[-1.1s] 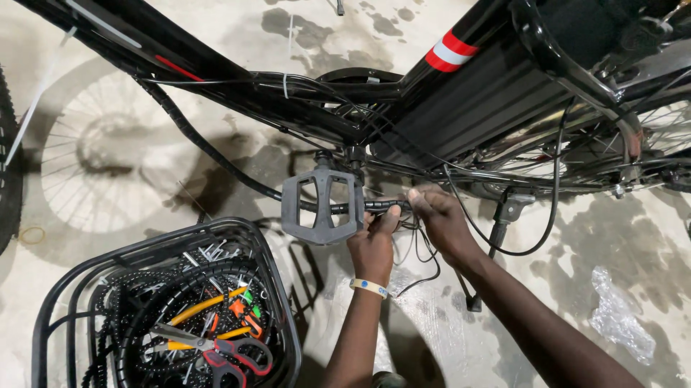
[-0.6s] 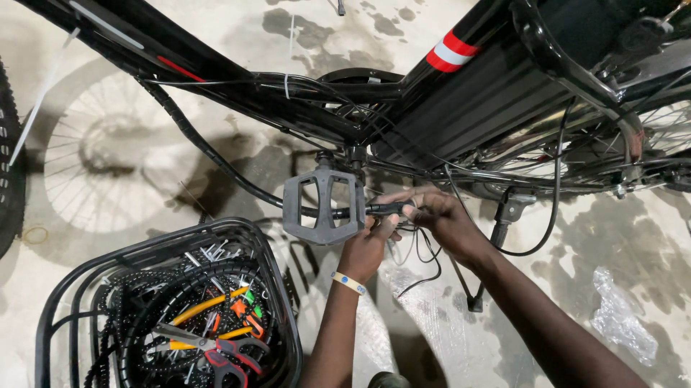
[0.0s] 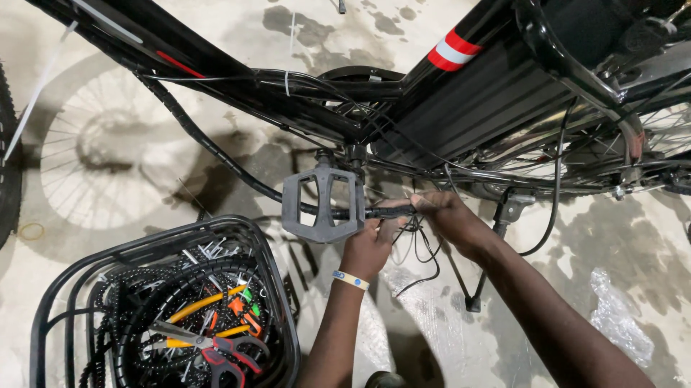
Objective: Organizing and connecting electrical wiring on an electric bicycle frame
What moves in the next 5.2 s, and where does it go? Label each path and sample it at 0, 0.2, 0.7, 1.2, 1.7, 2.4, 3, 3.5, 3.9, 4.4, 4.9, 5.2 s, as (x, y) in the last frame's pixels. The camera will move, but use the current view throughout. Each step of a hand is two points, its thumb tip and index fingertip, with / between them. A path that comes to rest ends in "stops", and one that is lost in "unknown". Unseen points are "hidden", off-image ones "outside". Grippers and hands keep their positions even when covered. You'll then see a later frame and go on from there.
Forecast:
left hand: (397, 222)/(397, 221) (385, 226)/(382, 245) (392, 229)/(400, 220) (388, 220)/(385, 209) (389, 235)/(392, 246) (383, 227)/(386, 244) (386, 230)/(388, 250) (386, 224)/(392, 251) (376, 226)/(385, 243) (366, 228)/(366, 222) (366, 235)/(355, 215) (369, 220)/(349, 200)
right hand: (410, 205)/(420, 222) (413, 208)/(414, 225) (403, 235)/(405, 231) (402, 223)/(401, 230) (398, 228)/(392, 221) (399, 229)/(396, 226) (399, 225)/(400, 227) (398, 223)/(398, 226) (402, 227)/(390, 225) (393, 227)/(393, 224) (401, 227)/(383, 224) (384, 230)/(388, 226)

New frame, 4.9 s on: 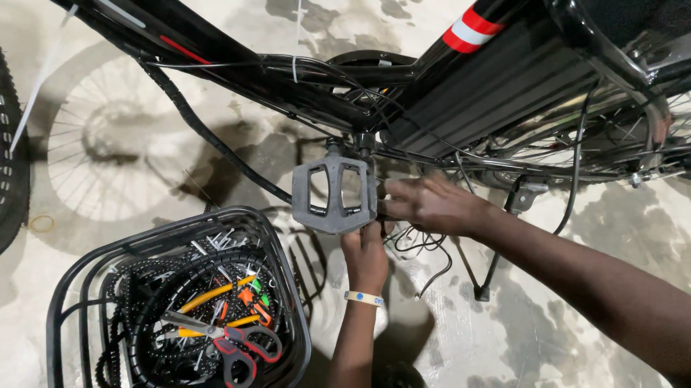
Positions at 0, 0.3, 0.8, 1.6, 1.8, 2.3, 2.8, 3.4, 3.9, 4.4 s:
black spiral-wrapped cable bundle: (281, 194) (283, 192) (282, 191) (282, 187) (280, 179) (281, 177) (281, 177) (278, 189) (277, 185) (273, 184)
left hand: (374, 226)/(362, 206) (377, 210)/(356, 190) (374, 212)/(357, 192) (376, 229)/(383, 230) (376, 228)/(386, 226) (377, 225)/(387, 217) (350, 208)/(351, 206) (358, 199)/(336, 206) (380, 200)/(375, 205) (385, 199)/(380, 205)
right hand: (409, 218)/(392, 214) (393, 221)/(397, 216) (396, 225)/(403, 220) (381, 228)/(380, 221) (386, 227)/(386, 211) (389, 219)/(391, 221) (391, 219)/(404, 232) (419, 221)/(429, 222) (419, 219)/(425, 225) (407, 222)/(416, 214)

